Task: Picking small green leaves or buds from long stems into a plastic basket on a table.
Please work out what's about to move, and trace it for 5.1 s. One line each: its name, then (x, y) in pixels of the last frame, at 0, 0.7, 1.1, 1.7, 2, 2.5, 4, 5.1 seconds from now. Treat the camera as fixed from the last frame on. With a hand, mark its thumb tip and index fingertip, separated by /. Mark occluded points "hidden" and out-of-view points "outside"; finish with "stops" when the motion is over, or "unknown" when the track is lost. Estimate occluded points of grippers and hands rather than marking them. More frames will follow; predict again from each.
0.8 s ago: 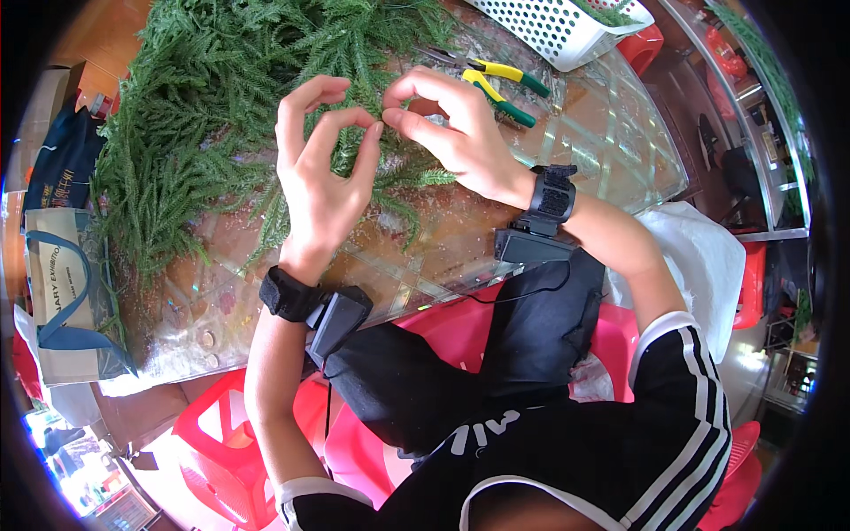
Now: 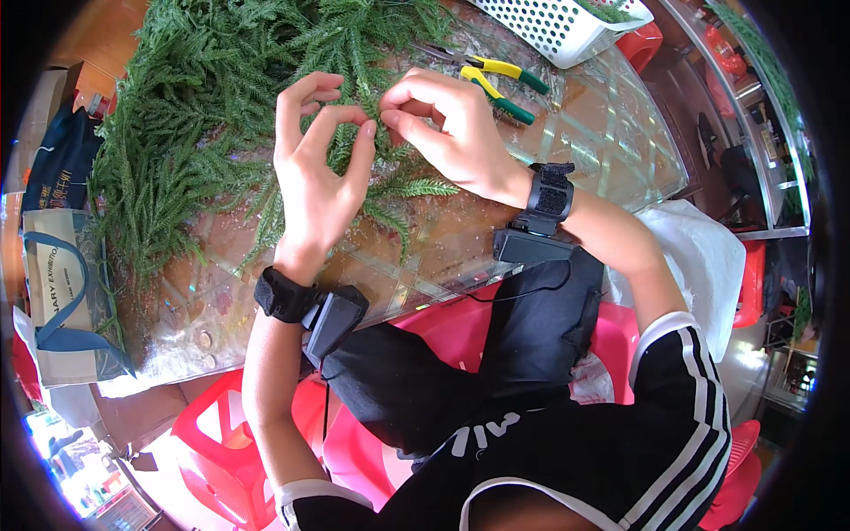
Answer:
green leafy artificial stem: (381, 157) (383, 156) (386, 155) (391, 158) (391, 160) (384, 156) (363, 135) (369, 133)
left hand: (364, 127)/(360, 117) (364, 127)/(358, 114) (370, 131)/(361, 114) (382, 137)/(367, 128) (378, 137)/(362, 132) (366, 133)/(359, 121) (350, 114)/(340, 112) (359, 118)/(348, 102)
right hand: (389, 116)/(386, 113) (388, 118)/(386, 111) (387, 114)/(386, 110) (386, 114)/(385, 111) (382, 120)/(382, 114) (381, 115)/(385, 116) (385, 115)/(364, 84) (389, 109)/(380, 82)

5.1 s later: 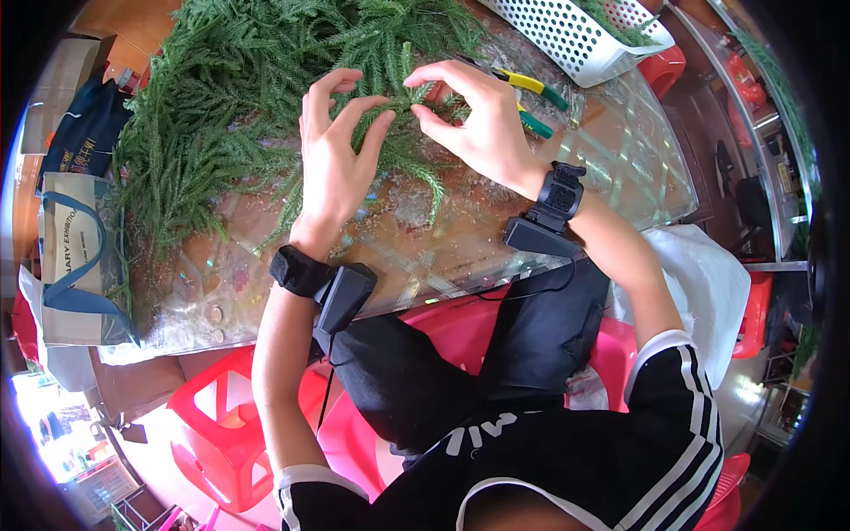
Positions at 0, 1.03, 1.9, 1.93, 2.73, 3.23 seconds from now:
green leafy artificial stem: (397, 133) (403, 135) (399, 141) (400, 141) (399, 162) (373, 113)
left hand: (389, 118)/(379, 102) (396, 126)/(380, 127) (386, 129)/(375, 126) (386, 130)/(376, 126) (387, 143)/(379, 127) (345, 102)/(335, 96)
right hand: (417, 112)/(411, 86) (417, 117)/(406, 102) (419, 119)/(412, 108) (419, 120)/(413, 109) (418, 142)/(398, 140) (418, 85)/(420, 70)

